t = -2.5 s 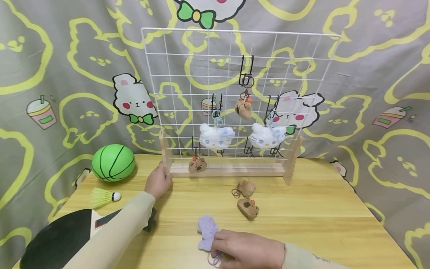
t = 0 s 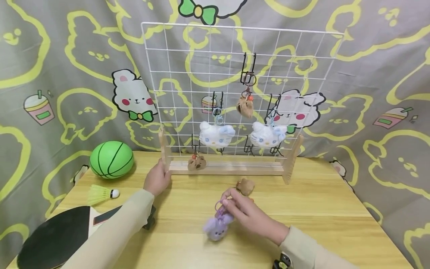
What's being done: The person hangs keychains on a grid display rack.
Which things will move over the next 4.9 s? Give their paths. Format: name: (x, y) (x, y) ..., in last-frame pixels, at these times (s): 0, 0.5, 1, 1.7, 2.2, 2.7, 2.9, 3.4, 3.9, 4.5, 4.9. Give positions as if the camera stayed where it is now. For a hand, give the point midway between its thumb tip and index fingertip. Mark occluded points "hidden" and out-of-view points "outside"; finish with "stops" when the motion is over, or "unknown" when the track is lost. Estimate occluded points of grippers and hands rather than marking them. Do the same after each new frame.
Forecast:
purple plush keychain: (217, 228) (223, 186) (220, 172) (221, 171) stops
brown capybara plush keychain: (246, 185) hidden hidden hidden hidden hidden hidden hidden hidden (248, 196) (248, 193)
right hand: (223, 206) (229, 167) (226, 154) (228, 157) (234, 176) (236, 195) (236, 196) (237, 196) (241, 188) (252, 177) (254, 175)

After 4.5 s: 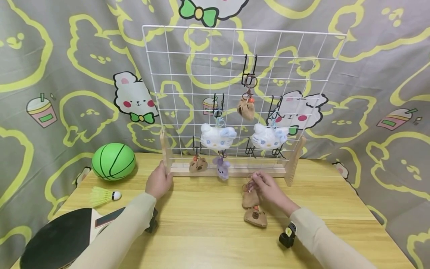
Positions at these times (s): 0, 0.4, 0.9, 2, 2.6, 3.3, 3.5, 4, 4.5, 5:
brown capybara plush keychain: (250, 198) (249, 195) (255, 191) (255, 172) (252, 171) (248, 171) stops
right hand: (254, 179) (256, 177) (261, 173) (259, 156) (259, 159) (260, 190) (260, 206) (258, 218) stops

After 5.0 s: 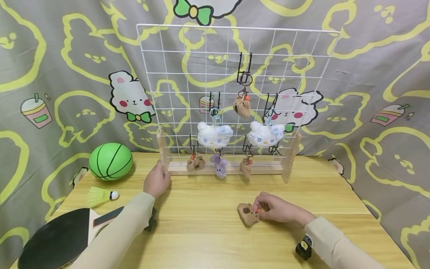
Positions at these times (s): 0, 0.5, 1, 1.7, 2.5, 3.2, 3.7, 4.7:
brown capybara plush keychain: (247, 214) (249, 210) (252, 211) (251, 209) (255, 208) (258, 201) (260, 209) (263, 210)
right hand: (257, 217) (258, 214) (261, 216) (260, 213) (263, 205) (268, 198) (264, 201) (266, 193)

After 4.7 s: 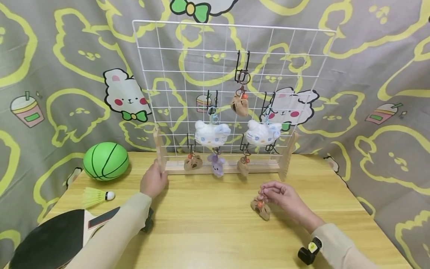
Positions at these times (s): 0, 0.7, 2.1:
brown capybara plush keychain: (261, 208) (278, 175) (271, 166)
right hand: (264, 191) (285, 160) (279, 158)

